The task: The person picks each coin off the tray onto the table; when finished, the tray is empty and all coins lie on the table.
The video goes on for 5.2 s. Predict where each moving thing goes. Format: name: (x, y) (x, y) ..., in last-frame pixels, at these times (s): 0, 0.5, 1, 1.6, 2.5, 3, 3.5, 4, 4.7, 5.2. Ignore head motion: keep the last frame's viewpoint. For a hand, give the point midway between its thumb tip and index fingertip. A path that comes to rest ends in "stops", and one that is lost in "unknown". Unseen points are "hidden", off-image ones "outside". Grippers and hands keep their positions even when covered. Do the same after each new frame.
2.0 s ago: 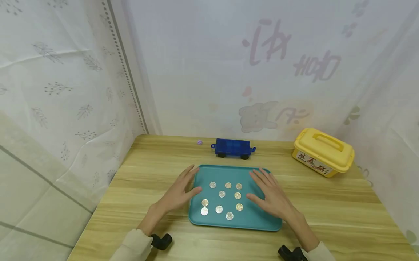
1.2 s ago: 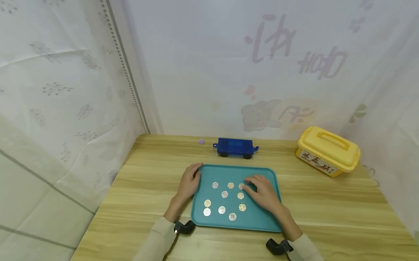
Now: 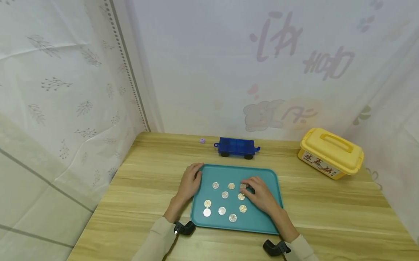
silver coin: (243, 187) (245, 184) (276, 177) hidden hidden hidden (286, 179) stops
right hand: (236, 189) (238, 187) (270, 177) (280, 179) (282, 178) (267, 182) (244, 195) (235, 199) (234, 199) (237, 196)

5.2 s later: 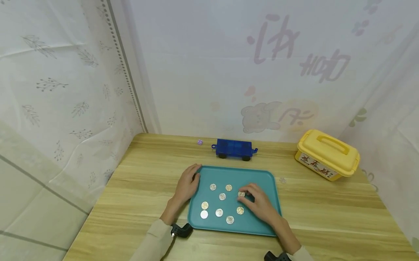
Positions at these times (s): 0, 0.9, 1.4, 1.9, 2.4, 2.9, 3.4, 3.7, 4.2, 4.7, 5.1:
gold coin: (242, 194) (283, 180) (292, 181) stops
right hand: (234, 197) (276, 179) (288, 181) (288, 181) (288, 180) (282, 179) (248, 201) (235, 210) (233, 214) (236, 212) (236, 209)

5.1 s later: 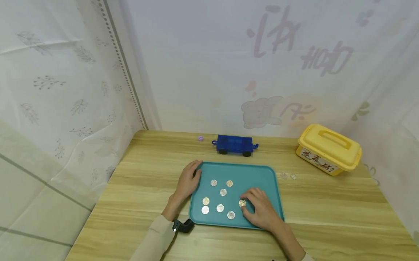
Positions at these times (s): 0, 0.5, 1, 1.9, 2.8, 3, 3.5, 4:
gold coin: (242, 203) (243, 202) (242, 201) (243, 199) (255, 184) (268, 180) (296, 178) (303, 178)
right hand: (237, 205) (238, 206) (239, 204) (239, 203) (248, 188) (262, 182) (293, 179) (302, 178)

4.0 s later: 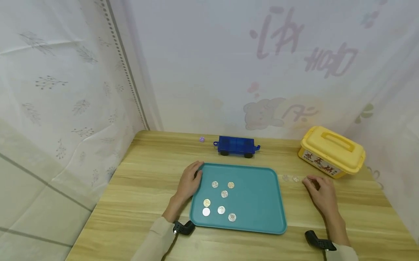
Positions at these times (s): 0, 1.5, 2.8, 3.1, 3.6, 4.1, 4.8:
right hand: (304, 180) (285, 177) (214, 214) (214, 213) (215, 213) (211, 214) (209, 215)

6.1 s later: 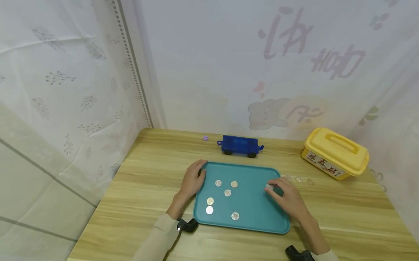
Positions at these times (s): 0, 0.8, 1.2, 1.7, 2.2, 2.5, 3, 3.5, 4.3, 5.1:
silver coin: (269, 187) (312, 184) (321, 184) (322, 185) hidden hidden hidden hidden (321, 185) (321, 185)
right hand: (263, 188) (307, 184) (318, 184) (318, 185) (318, 184) (319, 184) (317, 182) (299, 182) (253, 194) (229, 216)

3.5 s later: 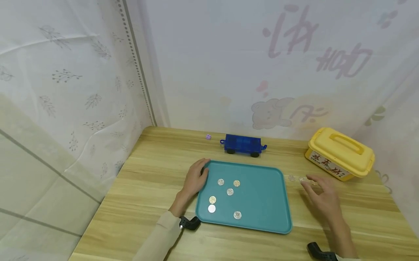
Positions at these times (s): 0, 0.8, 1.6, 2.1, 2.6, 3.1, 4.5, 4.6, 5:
silver coin: (238, 215) (238, 215) (238, 215) (237, 213) (237, 213) (238, 212) (324, 185) (330, 186) (338, 188)
right hand: (302, 182) (255, 194) (232, 215) (232, 216) (230, 218) (231, 217) (322, 186) (328, 187) (337, 188)

